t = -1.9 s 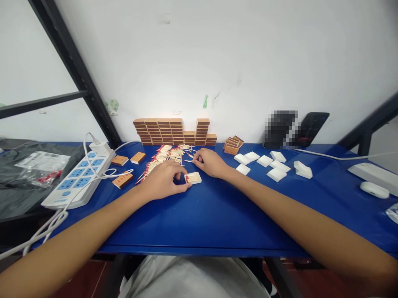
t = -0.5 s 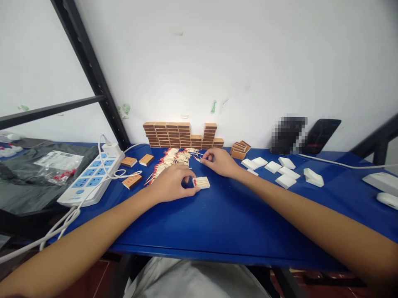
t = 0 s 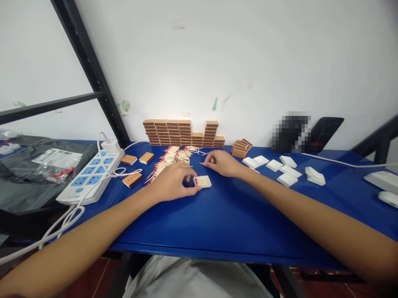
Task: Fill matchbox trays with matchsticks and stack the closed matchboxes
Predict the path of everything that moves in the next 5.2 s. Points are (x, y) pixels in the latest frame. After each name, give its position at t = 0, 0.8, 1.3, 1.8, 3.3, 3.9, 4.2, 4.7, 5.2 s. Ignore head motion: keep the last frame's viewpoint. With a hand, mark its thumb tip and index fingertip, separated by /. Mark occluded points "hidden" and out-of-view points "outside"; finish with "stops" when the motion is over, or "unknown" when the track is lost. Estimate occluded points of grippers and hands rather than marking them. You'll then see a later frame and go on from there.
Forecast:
red-tipped matchstick: (202, 164) (214, 174) (215, 177) (214, 177) (203, 179) (203, 180) hidden hidden hidden
red-tipped matchstick: hidden (211, 173) (210, 173) (210, 173) (210, 173) (210, 173) (209, 173) (210, 168) (204, 154)
right hand: (203, 164)/(207, 166) (220, 173)/(222, 176) (222, 172)/(226, 175) (218, 179)/(221, 177) (211, 179)/(211, 181) (209, 179)/(209, 182) (213, 170)/(214, 170) (213, 165)/(216, 167) (208, 155)/(208, 153)

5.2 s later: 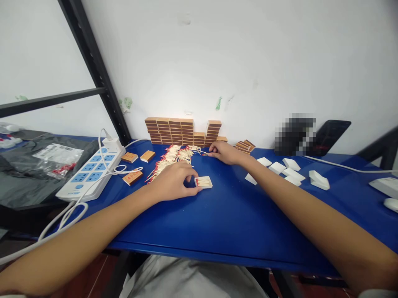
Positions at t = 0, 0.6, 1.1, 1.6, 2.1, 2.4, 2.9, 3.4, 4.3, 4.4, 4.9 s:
white matchbox tray with matches: (204, 183) (198, 175) (198, 175) (196, 174) (205, 187) (199, 178) (199, 178) (199, 178) (196, 174) stops
red-tipped matchstick: (206, 154) (206, 158) (206, 159) (197, 172) hidden hidden hidden hidden hidden hidden hidden
red-tipped matchstick: hidden hidden hidden hidden (196, 169) (202, 166) (197, 160) (198, 162) (199, 164) (198, 170) hidden
left hand: (201, 189)/(198, 182) (196, 182)/(191, 178) (196, 181)/(192, 177) (195, 180)/(190, 176) (201, 193)/(197, 188) (197, 185)/(192, 180) (197, 184)/(192, 180) (197, 184)/(192, 180) (194, 181)/(189, 176) stops
right hand: (209, 155)/(210, 153) (210, 157)/(212, 160) (210, 157)/(210, 159) (200, 171)/(199, 173) (195, 169)/(198, 170) (205, 163)/(208, 166) (195, 160)/(201, 165) (203, 165)/(204, 167) (206, 163)/(207, 166) (204, 167)/(205, 170) (198, 150)/(204, 153)

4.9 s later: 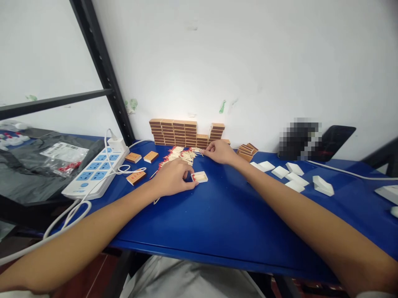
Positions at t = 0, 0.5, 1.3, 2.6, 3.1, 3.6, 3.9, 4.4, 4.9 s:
white matchbox tray with matches: (200, 177) (200, 178) (207, 184) (207, 185) (207, 184) (206, 183) (205, 182) (202, 178) (203, 179)
red-tipped matchstick: (201, 151) (205, 157) (206, 179) (207, 182) hidden hidden hidden hidden hidden
red-tipped matchstick: hidden hidden hidden hidden (201, 153) (201, 154) (202, 155) (202, 174) hidden
left hand: (197, 182)/(193, 178) (198, 183)/(193, 179) (203, 189)/(199, 183) (203, 190)/(201, 185) (202, 189)/(200, 184) (202, 189)/(199, 184) (202, 188)/(197, 183) (199, 183)/(195, 179) (200, 185)/(196, 180)
right hand: (202, 151)/(207, 155) (209, 158)/(213, 164) (210, 179)/(212, 182) (209, 177)/(210, 180) (203, 150)/(206, 152) (205, 154)/(204, 157) (203, 155)/(205, 160) (208, 172)/(209, 174) (207, 157)/(208, 159)

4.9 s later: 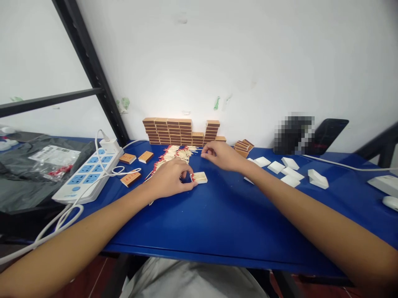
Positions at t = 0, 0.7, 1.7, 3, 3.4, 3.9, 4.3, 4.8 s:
red-tipped matchstick: hidden (200, 151) (199, 175) hidden hidden hidden hidden hidden
red-tipped matchstick: hidden hidden hidden (203, 157) (198, 157) (198, 158) (199, 161) (197, 172)
right hand: (202, 156)/(203, 158) (203, 150)/(205, 151) (204, 176)/(205, 179) (208, 159)/(208, 163) (202, 159)/(201, 160) (202, 160)/(201, 161) (203, 161)/(205, 164) (202, 173)/(202, 175)

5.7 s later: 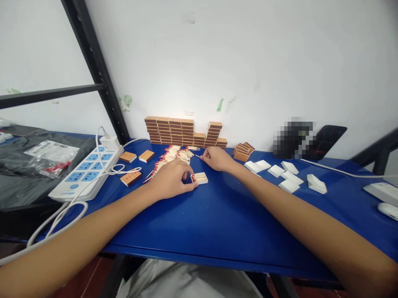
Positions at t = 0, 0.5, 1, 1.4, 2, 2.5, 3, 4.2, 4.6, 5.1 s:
red-tipped matchstick: hidden (192, 150) (192, 150) (196, 154) (197, 155) (201, 158) (203, 162) (199, 168) (195, 173) (196, 174)
right hand: (200, 156)/(204, 161) (193, 153)/(196, 155) (192, 154)/(194, 156) (197, 156)/(202, 160) (197, 157)/(205, 161) (204, 159)/(209, 163) (205, 161)/(211, 163) (205, 171)/(205, 171) (202, 175)/(199, 177) (203, 176)/(200, 175)

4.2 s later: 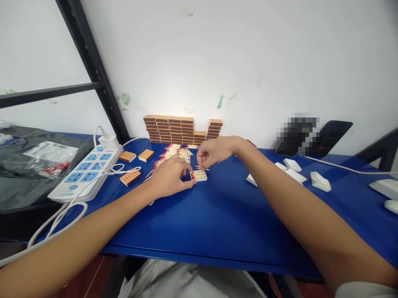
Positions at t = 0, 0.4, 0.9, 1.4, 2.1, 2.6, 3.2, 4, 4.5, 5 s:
orange matchbox sleeve: (242, 153) (242, 153) (242, 153) (242, 153) (242, 153) (242, 153) (241, 153) (235, 146) (236, 146) (232, 150)
left hand: (196, 181)/(191, 176) (195, 182)/(191, 175) (195, 182)/(190, 176) (195, 182)/(190, 176) (198, 181)/(196, 176) (198, 181)/(196, 169) (199, 179)/(193, 173) stops
right hand: (205, 170)/(205, 170) (202, 174)/(200, 176) (203, 175)/(201, 174) (203, 173)/(201, 173) (202, 180)/(208, 169) (214, 140)/(227, 141) (246, 158)/(252, 151) (239, 152)/(243, 149) (241, 149)/(246, 148) (236, 153)/(241, 152)

